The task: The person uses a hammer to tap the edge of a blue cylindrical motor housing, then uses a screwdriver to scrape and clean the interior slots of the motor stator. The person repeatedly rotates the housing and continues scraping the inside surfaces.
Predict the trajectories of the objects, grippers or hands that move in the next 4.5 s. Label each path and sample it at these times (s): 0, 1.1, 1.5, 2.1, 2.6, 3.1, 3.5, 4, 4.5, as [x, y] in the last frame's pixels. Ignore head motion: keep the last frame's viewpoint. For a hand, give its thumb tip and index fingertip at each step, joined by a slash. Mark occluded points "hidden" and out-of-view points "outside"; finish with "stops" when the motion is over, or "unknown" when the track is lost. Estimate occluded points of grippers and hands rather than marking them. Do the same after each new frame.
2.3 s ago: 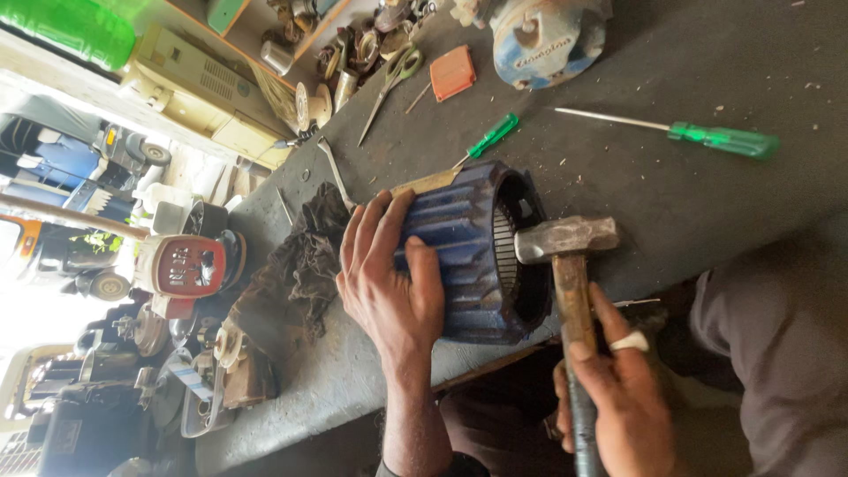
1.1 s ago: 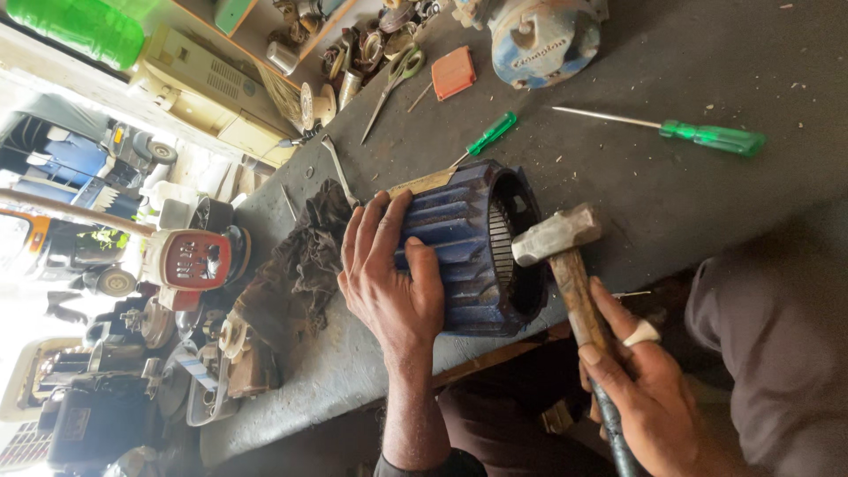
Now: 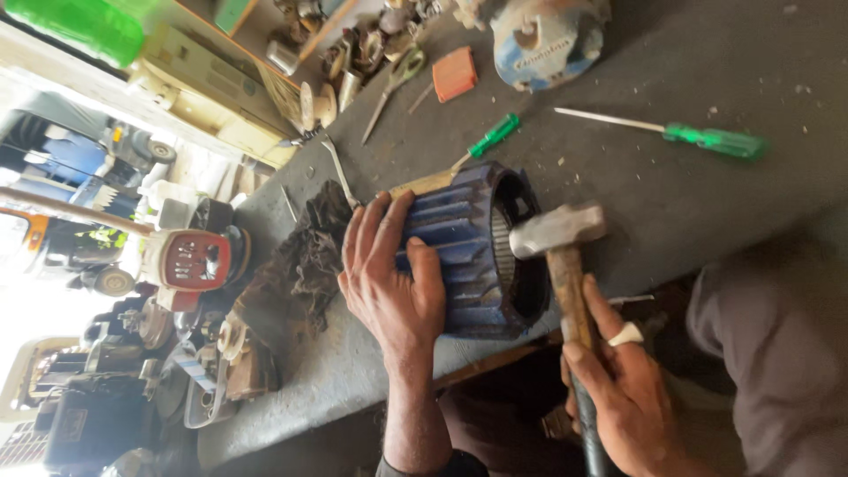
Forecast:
hammer with wooden handle: [574, 311] [569, 286] [608, 267] [741, 63] stops
long green-handled screwdriver: [662, 130] [662, 130] [662, 130] [658, 126] [656, 252] [629, 277] [620, 286] [618, 303] [611, 303]
blue cylindrical motor housing: [461, 252] [462, 240] [460, 241] [443, 255] [466, 240] [471, 194] [467, 224] stops
left hand: [416, 244]/[403, 195] [418, 214]/[409, 174] [418, 212]/[409, 173] [477, 237]/[442, 166] [463, 242]/[471, 168] [494, 149]/[509, 96] [460, 208]/[474, 134] [450, 227]/[475, 154] [456, 215]/[481, 143]
right hand: [575, 350]/[592, 297] [572, 325]/[593, 264] [598, 320]/[610, 233] [690, 140]/[672, 111] [671, 288]/[662, 232] [654, 304]/[647, 279] [644, 306]/[629, 286] [639, 312]/[623, 301] [628, 302]/[609, 301]

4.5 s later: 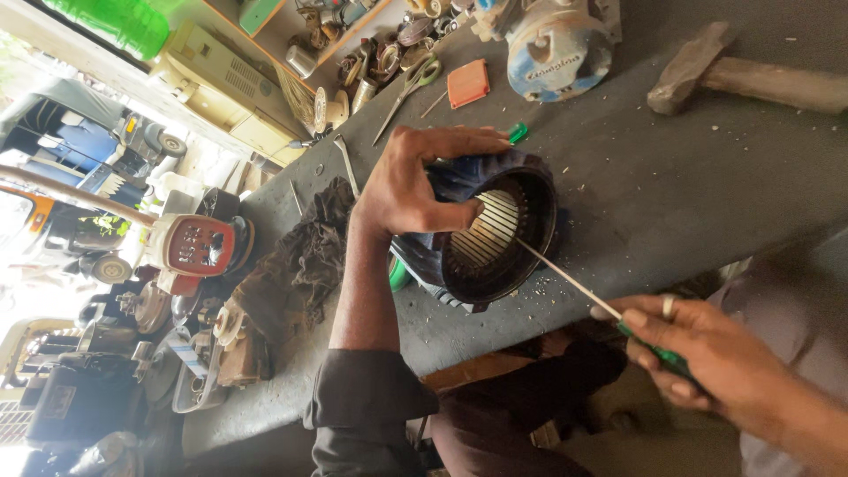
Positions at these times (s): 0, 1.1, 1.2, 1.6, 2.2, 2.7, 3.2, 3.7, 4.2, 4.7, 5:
long green-handled screwdriver: [613, 313] [600, 318] [604, 310] [580, 318] [602, 331] [590, 324] [615, 325] [620, 315] [614, 287] [601, 299] [611, 300]
blue cylindrical motor housing: [477, 227] [488, 215] [488, 213] [489, 209] [478, 233] [482, 219] [495, 210] [500, 207] [495, 208] [488, 218] [482, 223]
left hand: [467, 210]/[498, 141] [478, 189]/[514, 128] [477, 189]/[514, 128] [488, 199]/[521, 144] [469, 214]/[496, 150] [479, 196]/[510, 139] [497, 184]/[529, 128] [506, 179]/[537, 131] [497, 190]/[526, 138] [474, 214]/[501, 156] [482, 225]/[509, 165]
right hand: [630, 314]/[611, 312] [607, 327]/[616, 336] [617, 314]/[610, 328] [588, 346]/[585, 338] [620, 322]/[619, 339] [607, 341]/[602, 336] [627, 357]/[632, 343] [619, 342]/[626, 333] [611, 322]/[618, 298] [618, 344]/[627, 311] [634, 334]/[636, 311]

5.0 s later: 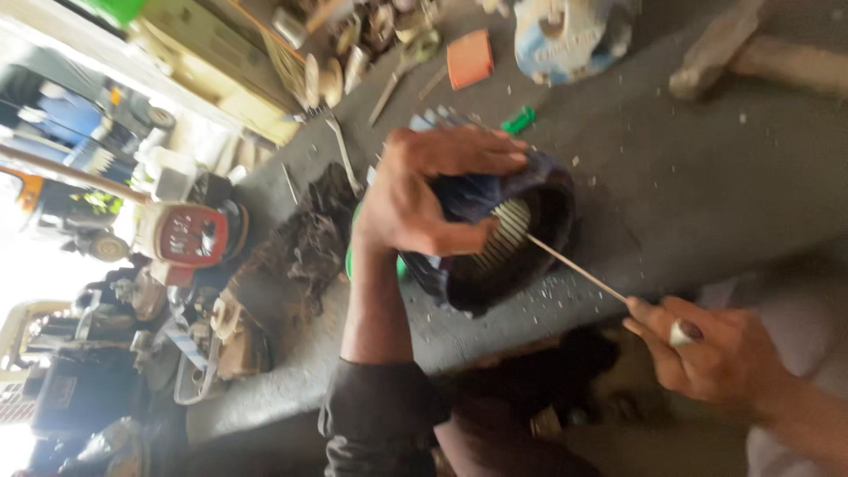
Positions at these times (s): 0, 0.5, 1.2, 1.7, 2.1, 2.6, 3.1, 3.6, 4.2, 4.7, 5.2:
long green-handled screwdriver: [620, 298] [629, 305] [618, 305] [608, 291] [610, 308] [614, 306] [627, 332] [685, 307] [727, 311] [709, 312] [732, 298]
blue cylindrical motor housing: [485, 225] [509, 208] [507, 193] [507, 182] [512, 196] [513, 201] [518, 210] [517, 194] [507, 212] [507, 212] [508, 201]
left hand: [485, 226]/[513, 164] [526, 170]/[560, 121] [524, 161]/[555, 112] [524, 169]/[555, 116] [519, 164]/[551, 120] [519, 169]/[551, 119] [537, 141]/[546, 127] [446, 134]/[447, 105] [500, 314]/[476, 293] [576, 349]/[563, 322] [467, 205]/[474, 105]
right hand: [643, 329]/[645, 305] [642, 335]/[651, 328] [631, 326]/[638, 326] [617, 328]/[643, 315] [618, 323]/[619, 316] [620, 341]/[655, 356] [634, 352]/[644, 346] [693, 353]/[713, 323] [729, 367]/[741, 354] [735, 354]/[715, 342] [746, 333]/[759, 294]

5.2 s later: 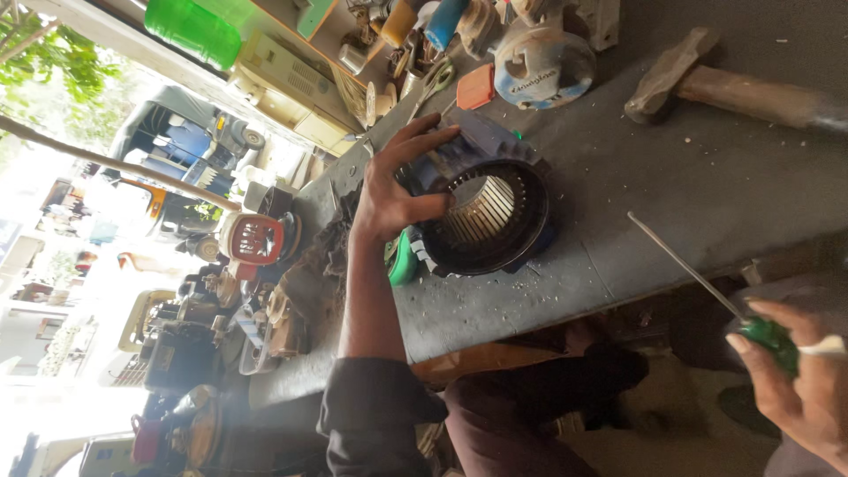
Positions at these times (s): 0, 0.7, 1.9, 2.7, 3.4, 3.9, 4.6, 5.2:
long green-handled screwdriver: [725, 302] [723, 299] [715, 286] [695, 267] [629, 242] [580, 224] [587, 228] [615, 226]
blue cylindrical motor housing: [478, 199] [476, 187] [475, 188] [501, 162] [491, 174] [502, 170] [487, 176] [493, 169]
left hand: [443, 201]/[450, 117] [446, 196]/[454, 120] [438, 108]/[441, 101] [464, 68]/[457, 73] [440, 89]/[444, 81] [449, 85]/[450, 80] [446, 85]/[452, 79] [440, 93]/[443, 84]
right hand: [737, 338]/[753, 299] [730, 333]/[726, 331] [726, 336]/[742, 295] [713, 321]/[721, 276] [651, 267]/[650, 246] [603, 284]/[595, 257] [609, 266]/[604, 236] [632, 260]/[642, 237]

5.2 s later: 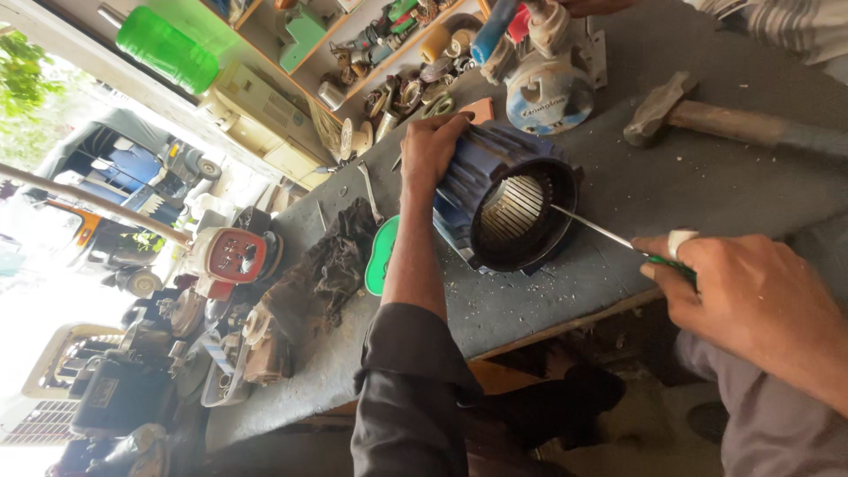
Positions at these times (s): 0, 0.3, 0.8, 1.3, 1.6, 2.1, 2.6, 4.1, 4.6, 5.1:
long green-handled screwdriver: [631, 245] [633, 246] [597, 246] [599, 248] [604, 242] [608, 242] [616, 235] [621, 247] [618, 268] [631, 267]
blue cylindrical motor housing: [505, 195] [509, 196] [505, 202] [510, 206] [508, 196] [511, 198] [525, 192] stops
left hand: [462, 121]/[462, 115] [469, 116]/[463, 115] [472, 114]/[468, 119] [474, 116]/[466, 114] [471, 113]/[467, 111] [477, 111]/[470, 115] [494, 100]/[486, 99] stops
right hand: [649, 275]/[655, 256] [653, 269]/[651, 244] [641, 280]/[597, 239] [618, 259]/[600, 222] [605, 249]/[594, 225] [614, 268]/[602, 223] [672, 274]/[610, 224] [674, 297]/[627, 241] [612, 294]/[607, 260] [635, 287]/[621, 263]

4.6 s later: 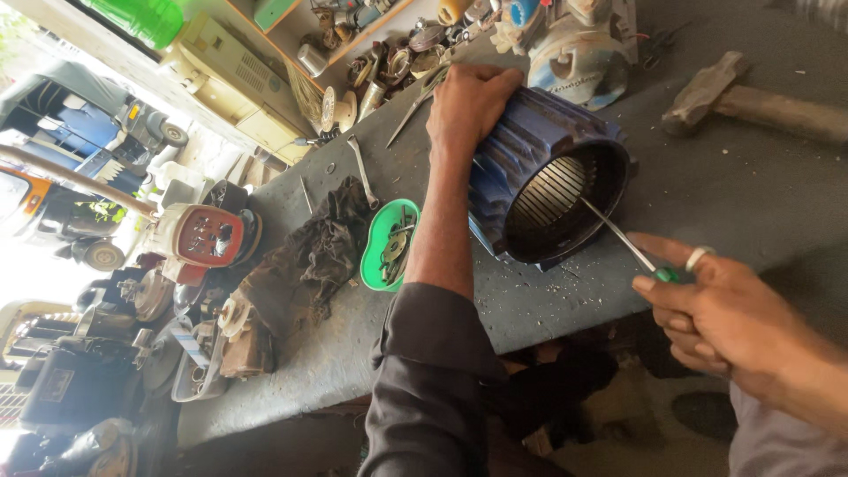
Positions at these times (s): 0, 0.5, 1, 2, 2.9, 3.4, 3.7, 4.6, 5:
long green-handled screwdriver: [647, 262] [662, 262] [654, 267] [648, 248] [668, 271] [632, 257] [631, 248] [669, 251] [642, 239]
blue cylindrical motor housing: [547, 176] [546, 179] [556, 185] [533, 177] [523, 182] [525, 183] [525, 183] [544, 182] [534, 180]
left hand: [511, 73]/[502, 70] [515, 72]/[503, 73] [509, 79]/[496, 80] [502, 70]/[492, 67] [545, 213]/[552, 198] [563, 249]/[567, 230] [544, 255]/[518, 214] [572, 156]/[582, 102] [589, 143]/[602, 90]
right hand: [642, 291]/[632, 253] [668, 285]/[649, 257] [667, 300]/[635, 248] [665, 285]/[637, 239] [654, 284]/[661, 238] [633, 282]/[623, 234] [633, 272]/[624, 230] [676, 279]/[656, 230] [667, 287]/[646, 233]

